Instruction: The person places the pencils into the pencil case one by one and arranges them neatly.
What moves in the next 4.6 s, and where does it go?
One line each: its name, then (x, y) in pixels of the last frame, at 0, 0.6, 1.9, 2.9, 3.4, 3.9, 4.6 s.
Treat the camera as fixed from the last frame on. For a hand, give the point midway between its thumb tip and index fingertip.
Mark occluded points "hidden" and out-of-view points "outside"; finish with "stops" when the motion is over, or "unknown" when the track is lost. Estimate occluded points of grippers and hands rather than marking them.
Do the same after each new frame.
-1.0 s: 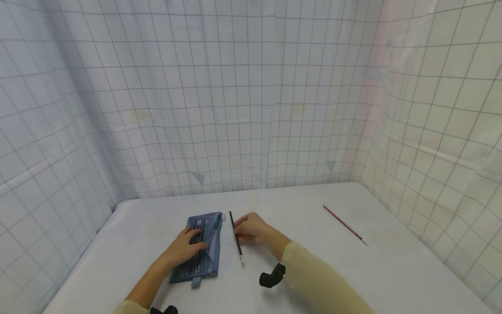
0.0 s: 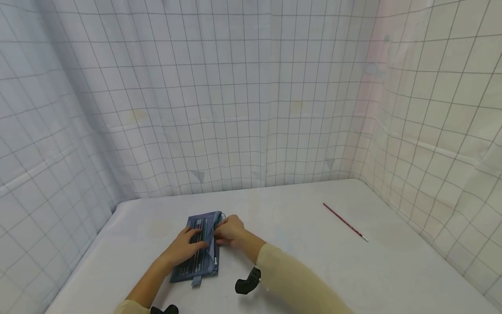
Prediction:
right hand: (207, 231) (212, 228) (241, 226) (283, 211) (303, 206) (320, 205) (328, 217)

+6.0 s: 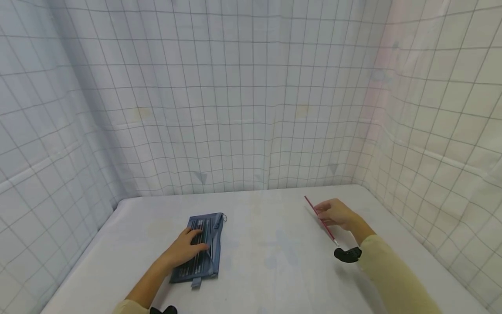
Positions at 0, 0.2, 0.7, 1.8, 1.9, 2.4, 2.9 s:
red pencil: (321, 220) (320, 221) (313, 222) (272, 230) (267, 232) (248, 237) (232, 242)
right hand: (308, 213) (306, 213) (299, 213) (259, 221) (255, 223) (235, 230) (219, 234)

